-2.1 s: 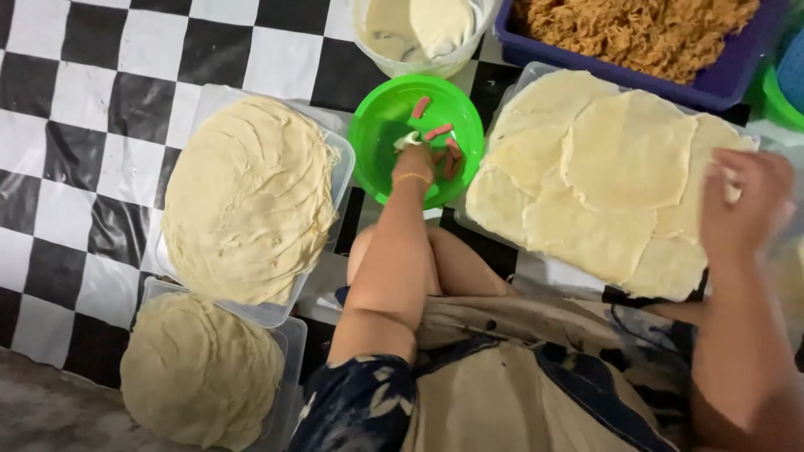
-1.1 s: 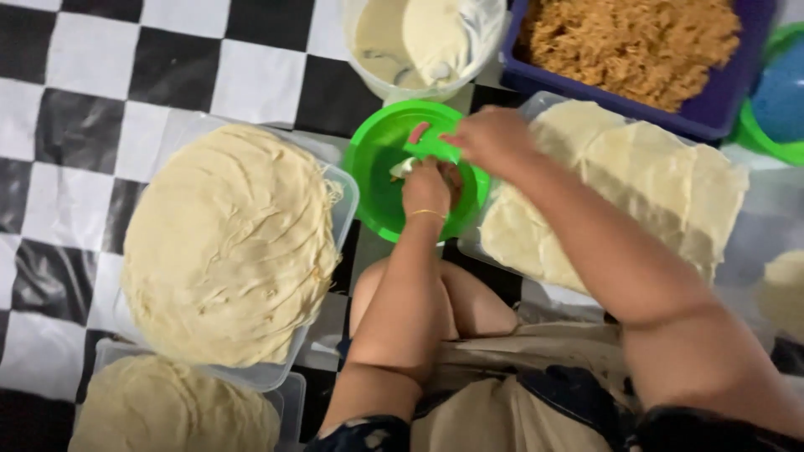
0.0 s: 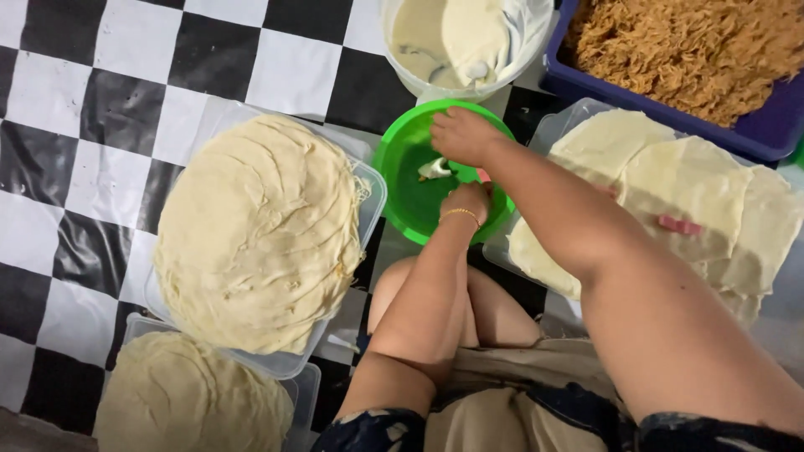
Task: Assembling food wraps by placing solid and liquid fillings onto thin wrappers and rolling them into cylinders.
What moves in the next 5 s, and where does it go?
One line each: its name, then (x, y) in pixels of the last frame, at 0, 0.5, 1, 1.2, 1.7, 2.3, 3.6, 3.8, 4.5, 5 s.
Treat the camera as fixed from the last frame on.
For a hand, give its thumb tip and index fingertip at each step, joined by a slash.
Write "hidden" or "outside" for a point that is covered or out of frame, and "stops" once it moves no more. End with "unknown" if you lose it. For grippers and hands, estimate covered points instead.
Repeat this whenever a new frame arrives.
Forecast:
pink sausage strip: hidden hidden hidden (502, 184) (646, 309) (642, 321) stops
pink sausage strip: hidden hidden hidden hidden (653, 331) (761, 297) (777, 294) stops
pink sausage strip: (481, 196) (473, 190) (431, 160) (444, 154) (585, 287) (595, 299) (567, 282) stops
pink sausage strip: (484, 177) (476, 169) (466, 160) (462, 156) (578, 273) (607, 283) (732, 348) stops
small sausage scrap: (457, 211) (457, 211) (457, 211) (457, 211) (457, 211) (457, 211) (457, 211) (469, 213) (602, 231) (711, 285)
left hand: (487, 191)/(481, 199) (472, 188)/(467, 199) (448, 168)/(434, 165) (457, 164)/(449, 158) (570, 290)/(569, 273) (587, 288)/(596, 275) (421, 198)/(419, 196) (440, 208)/(439, 198) (566, 201)/(557, 203) (414, 179)/(415, 162)
right hand: (435, 137)/(443, 142) (459, 147)/(467, 157) (465, 170)/(465, 179) (490, 173)/(489, 173) (653, 309)/(656, 297) (769, 295)/(780, 288) (734, 318)/(735, 309) (731, 316)/(732, 307) (745, 320)/(745, 310) outside

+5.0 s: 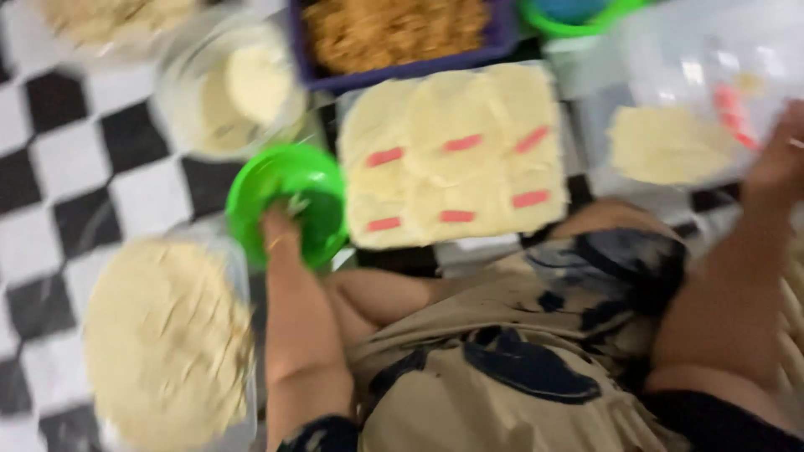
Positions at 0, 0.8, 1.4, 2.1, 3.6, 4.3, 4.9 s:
boiled egg piece: (297, 203) (248, 186) (415, 190) (416, 187) (405, 175) (387, 175) (361, 167)
red-handled knife: (732, 110) (587, 163) (435, 217) (427, 207) (450, 212) (401, 195) (369, 174)
left hand: (292, 213)/(286, 201) (245, 192)/(242, 184) (419, 201)/(405, 174) (423, 198)/(413, 176) (417, 182)/(417, 181) (390, 178)/(383, 157) (371, 171)/(365, 152)
right hand: (747, 126)/(777, 109) (685, 106)/(681, 108) (457, 215)/(436, 184) (452, 207)/(432, 186) (468, 208)/(446, 196) (428, 195)/(407, 173) (402, 178)/(385, 159)

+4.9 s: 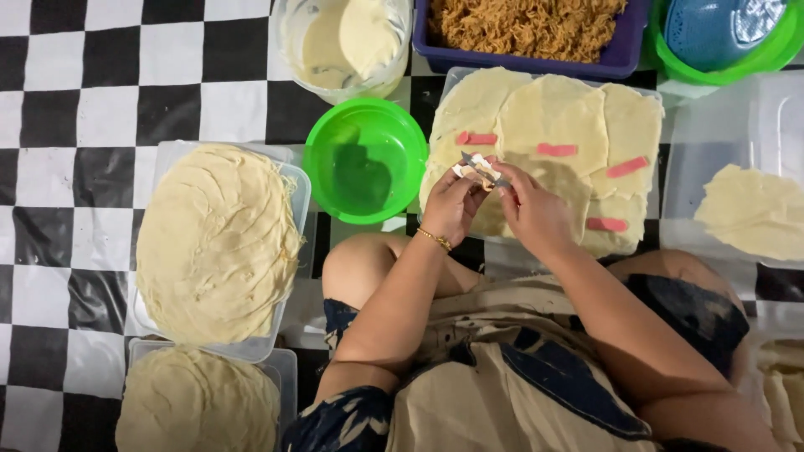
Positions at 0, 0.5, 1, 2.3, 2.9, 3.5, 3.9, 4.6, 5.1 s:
boiled egg piece: (472, 168) (469, 137) hidden (414, 165) (436, 172) (460, 170) (468, 172) (529, 144) (522, 138)
red-handled knife: (491, 177) (490, 150) (485, 163) (470, 192) (466, 204) (474, 187) (484, 185) (557, 163) (570, 179)
left hand: (476, 175)/(475, 155) (477, 147)/(469, 137) (477, 138)/(462, 122) (429, 171)/(427, 159) (447, 180)/(446, 179) (457, 178)/(462, 153) (464, 172)/(470, 159) (537, 160)/(535, 151) (537, 151)/(532, 140)
right hand: (506, 192)/(498, 169) (501, 163)/(500, 151) (504, 177)/(497, 162) (486, 204)/(481, 181) (485, 220)/(479, 209) (492, 210)/(480, 180) (497, 199)/(491, 171) (573, 179)/(575, 168) (588, 193)/(580, 175)

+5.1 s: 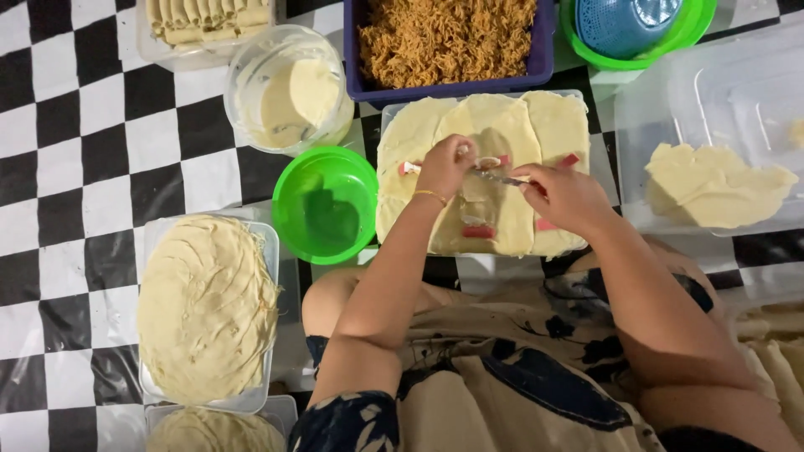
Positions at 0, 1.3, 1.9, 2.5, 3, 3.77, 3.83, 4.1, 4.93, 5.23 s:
boiled egg piece: (462, 149) (462, 179) (504, 149) (540, 161) (534, 162) (559, 228) stops
red-handled knife: (510, 181) (483, 193) (580, 171) (565, 174) (587, 189) (767, 157) (783, 152) (791, 157) hidden hidden
left hand: (477, 159)/(472, 150) (459, 181)/(468, 157) (523, 157)/(519, 152) (550, 174)/(533, 175) (546, 168)/(533, 166) (560, 220)/(555, 203) (558, 207)/(552, 186) (543, 189)/(539, 174) (397, 174)/(382, 158) (293, 176)/(283, 171)
right hand: (529, 191)/(521, 175) (490, 207)/(485, 176) (591, 181)/(590, 161) (578, 184)/(573, 175) (602, 200)/(595, 186) (755, 164)/(768, 142) (769, 168)/(794, 140) (772, 187)/outside unknown

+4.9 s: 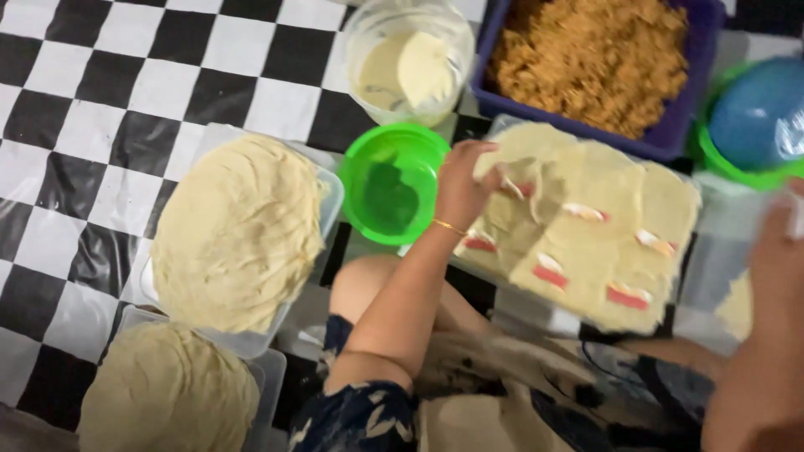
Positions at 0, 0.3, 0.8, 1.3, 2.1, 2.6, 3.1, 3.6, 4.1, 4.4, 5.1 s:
metal spoon: hidden (438, 82) (454, 62) (481, 87) (543, 145) (586, 146) (437, 102) (394, 96) (581, 148) (665, 193) (485, 127)
left hand: (505, 169)/(499, 149) (385, 132)/(376, 124) (377, 125)/(367, 121) (371, 122)/(363, 118) (378, 125)/(372, 121) (378, 125)/(376, 118) (375, 126)/(367, 122) (376, 123)/(369, 119) (377, 131)/(374, 124) stops

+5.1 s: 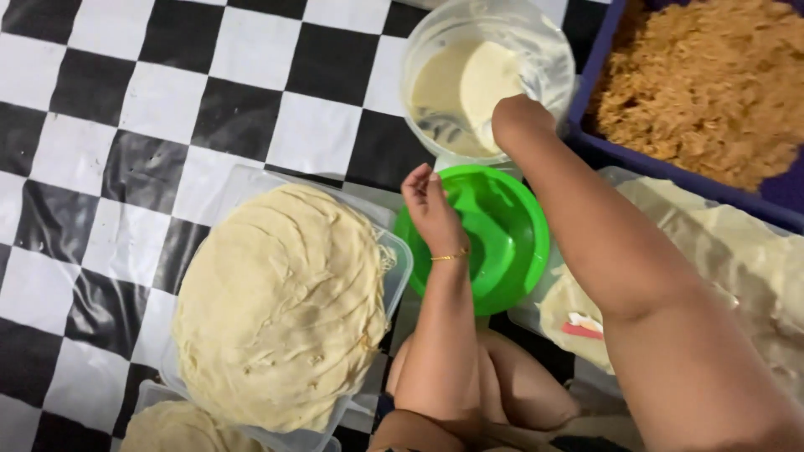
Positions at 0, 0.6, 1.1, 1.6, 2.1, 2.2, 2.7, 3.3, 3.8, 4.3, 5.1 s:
metal spoon: (561, 177) (432, 109) (607, 184) outside (733, 149) (583, 110) (437, 97) (433, 108) (611, 274) (687, 266) (442, 92)
right hand: (511, 119)/(516, 122) (450, 117)/(448, 122) (653, 227)/(644, 213) outside (776, 214)/(770, 196) (631, 147)/(629, 139) (463, 103)/(462, 105) (467, 125)/(465, 124) (666, 316)/(656, 308) (734, 323)/(722, 304) (459, 99)/(463, 96)

